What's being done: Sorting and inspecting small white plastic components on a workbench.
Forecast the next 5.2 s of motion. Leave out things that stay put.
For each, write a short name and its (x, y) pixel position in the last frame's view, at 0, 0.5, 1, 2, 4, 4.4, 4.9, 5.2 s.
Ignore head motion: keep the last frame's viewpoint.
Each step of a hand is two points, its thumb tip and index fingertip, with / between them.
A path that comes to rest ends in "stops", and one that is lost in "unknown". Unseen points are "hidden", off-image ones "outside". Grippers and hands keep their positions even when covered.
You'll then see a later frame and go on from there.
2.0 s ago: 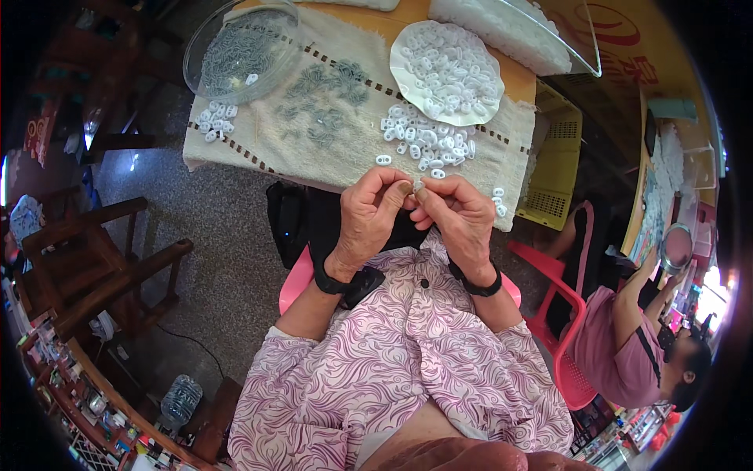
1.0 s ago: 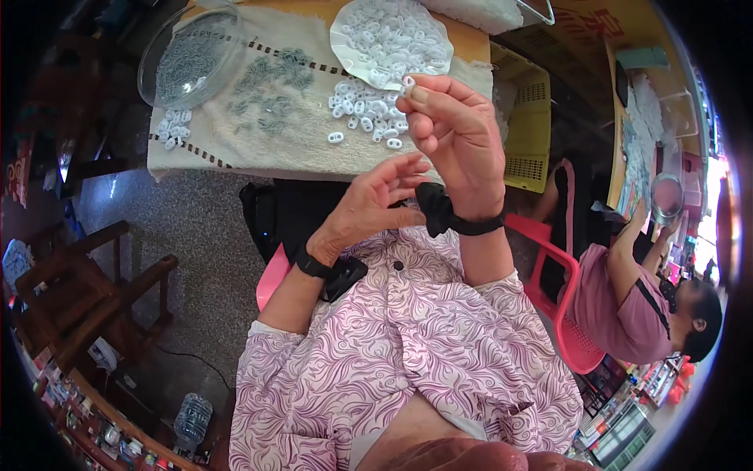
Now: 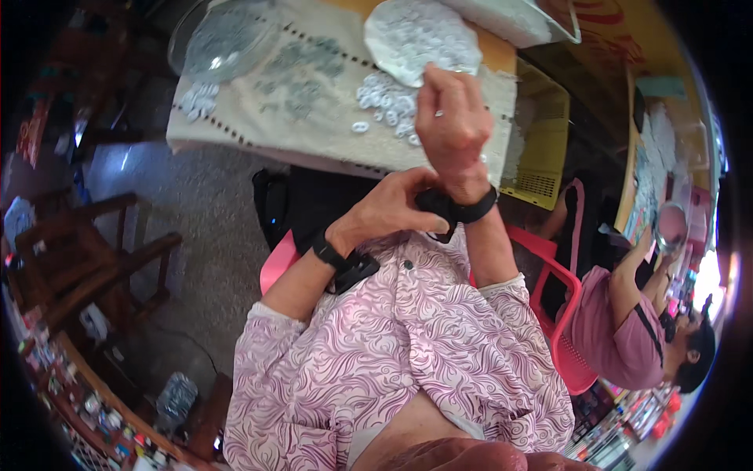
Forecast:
small white plastic cord-lock insert: hidden hidden hidden (406, 76) (262, 168) (271, 212) (269, 248) (353, 38)
left hand: (446, 225)/(453, 188) (350, 110)/(382, 105) (359, 111)/(369, 105) (420, 175)/(416, 164) (419, 187)/(426, 170) (449, 213)/(458, 202) (448, 211)/(466, 200) (424, 171)/(425, 160)
right hand: (431, 83)/(431, 68) (458, 80)/(462, 73) (444, 103)/(451, 93) (411, 82)/(410, 78) (303, 238)/(306, 186) (308, 268)/(313, 230) (311, 287)/(315, 253) (362, 59)/(364, 44)

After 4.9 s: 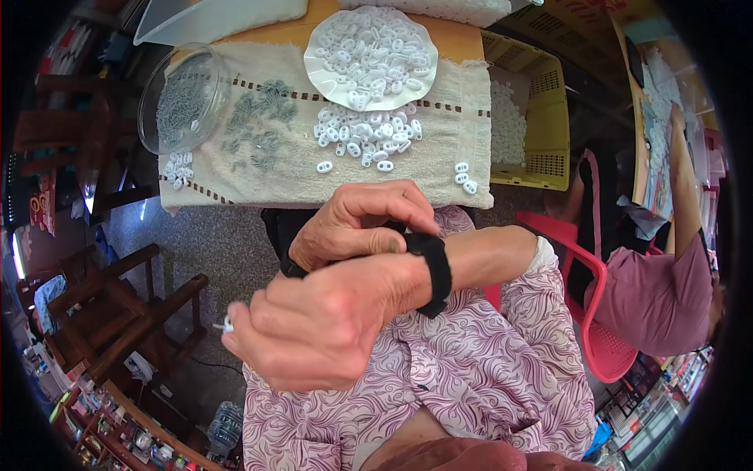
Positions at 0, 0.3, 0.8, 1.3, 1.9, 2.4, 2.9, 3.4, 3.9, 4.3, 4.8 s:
small white plastic cord-lock insert: (227, 326) (249, 112) (296, 88) hidden hidden (280, 124) (277, 117) (277, 118) (282, 103) (258, 121) (275, 121)
left hand: (404, 253)/(429, 233) (392, 201)/(392, 188) (387, 197)/(389, 187) (400, 207)/(398, 174) (390, 247)/(408, 226) (400, 276)/(413, 272) (403, 248)/(408, 243) (402, 235)/(415, 225) (402, 257)/(415, 248) (395, 220)/(408, 206) (404, 257)/(411, 246)
right hand: (271, 350)/(262, 326) (267, 127)/(261, 114) (303, 90)/(302, 88) (291, 104)/(290, 97) (281, 131)/(278, 125) (285, 126)/(284, 125) (284, 115)/(282, 117) (285, 115)/(280, 117) (291, 100)/(286, 103) (268, 118)/(266, 121) (277, 120)/(279, 120)

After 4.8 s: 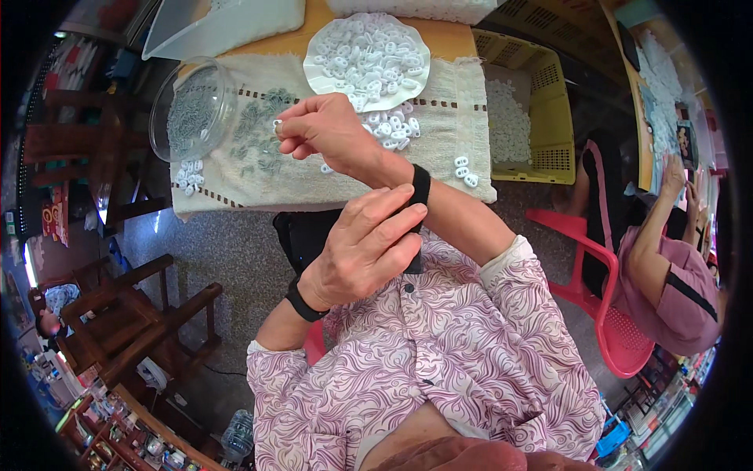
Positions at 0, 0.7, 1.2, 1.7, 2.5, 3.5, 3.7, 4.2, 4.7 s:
small white plastic cord-lock insert: (278, 126) hidden hidden hidden hidden hidden (314, 111) (313, 104) hidden
left hand: (405, 249)/(411, 236) (394, 225)/(403, 212) (394, 217)/(400, 197) (400, 210)/(403, 193) (413, 220)/(420, 196) (397, 202)/(395, 152) (293, 182)/(305, 154) (429, 220)/(416, 169) (428, 216)/(418, 189)
right hand: (279, 125)/(281, 125) (276, 150)/(277, 148) (289, 154)/(289, 147) (297, 170)/(295, 161) (293, 175)/(296, 168) (307, 160)/(313, 153) (318, 117)/(317, 113) (320, 107)/(318, 104) (334, 94)/(326, 87)

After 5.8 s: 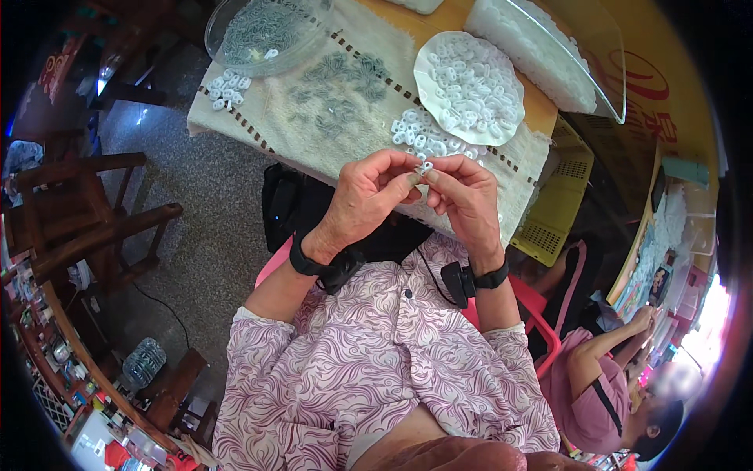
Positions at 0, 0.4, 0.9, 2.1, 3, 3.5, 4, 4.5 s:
small white plastic cord-lock insert: (425, 168) (422, 170) (438, 176) (436, 179) (438, 182) (428, 180) (423, 179) (419, 177)
left hand: (413, 178)/(418, 168) (409, 179)/(414, 172) (374, 148)/(375, 141) (417, 175)/(421, 158) (409, 177)/(411, 159) (399, 176)/(408, 156) (394, 172)/(402, 156) (397, 177)/(404, 153)

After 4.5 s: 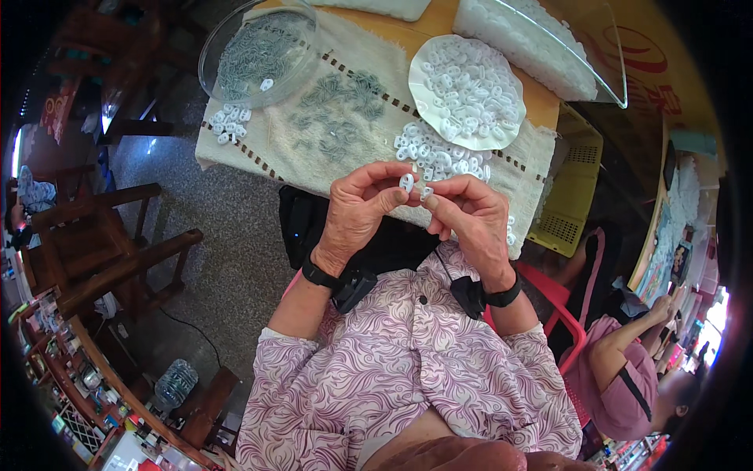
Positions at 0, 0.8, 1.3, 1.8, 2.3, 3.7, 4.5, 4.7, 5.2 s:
small white plastic cord-lock insert: (426, 192) (423, 188) (423, 188) (424, 189) (421, 189) (419, 193) (420, 211) (421, 215) (418, 209)
white oval two-hole plastic shell: (407, 181) (408, 184) (410, 185) (413, 188) (412, 190) (412, 193) (413, 211) (414, 215) (411, 209)
left hand: (404, 194)/(409, 169) (410, 200)/(412, 172) (413, 200)/(413, 174) (415, 203)/(416, 178) (414, 203)/(414, 178) (415, 206)/(417, 182) (418, 226)/(420, 201) (417, 227)/(420, 206) (414, 221)/(421, 199)
right hand: (434, 199)/(430, 190) (432, 195)/(428, 187) (431, 195)/(427, 187) (430, 195)/(428, 189) (428, 196)/(426, 189) (426, 196)/(424, 192) (426, 210)/(427, 209) stops

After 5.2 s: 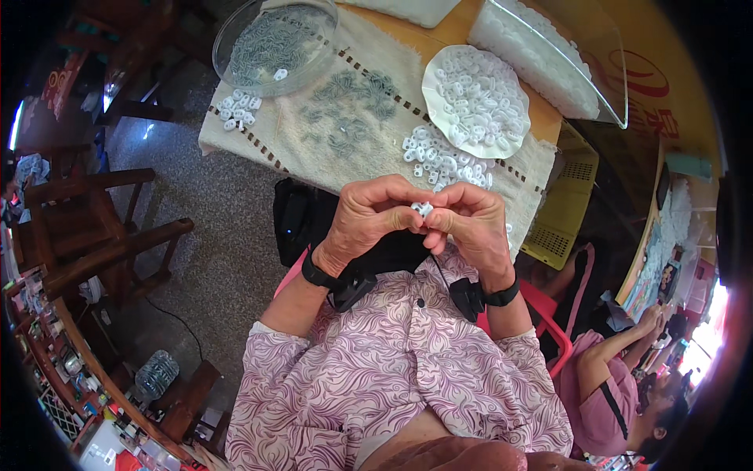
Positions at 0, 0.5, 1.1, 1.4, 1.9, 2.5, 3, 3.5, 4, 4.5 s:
small white plastic cord-lock insert: (426, 210) (425, 205) (425, 207) (422, 194) (391, 81) outside hidden hidden hidden hidden
white oval two-hole plastic shell: (419, 208) (419, 205) (420, 207) (420, 194) (391, 81) outside hidden hidden hidden hidden
small white plastic component: hidden hidden hidden hidden hidden hidden (419, 170) (427, 175) (427, 188) (431, 187)
left hand: (422, 220)/(430, 199) (419, 218)/(429, 196) (422, 221)/(431, 200) (417, 204)/(426, 180) (397, 89)/(404, 78) outside (417, 178)/(415, 168) (417, 177)/(415, 167) (420, 180)/(421, 188) (424, 184)/(429, 193)
right hand: (432, 213)/(432, 210) (429, 209)/(430, 210) (432, 208)/(433, 212) (436, 196)/(428, 199) (439, 195)/(434, 195) (407, 222)/(406, 222) (432, 197)/(430, 198) (437, 191)/(434, 190) (436, 196)/(431, 183) (438, 194)/(438, 192)

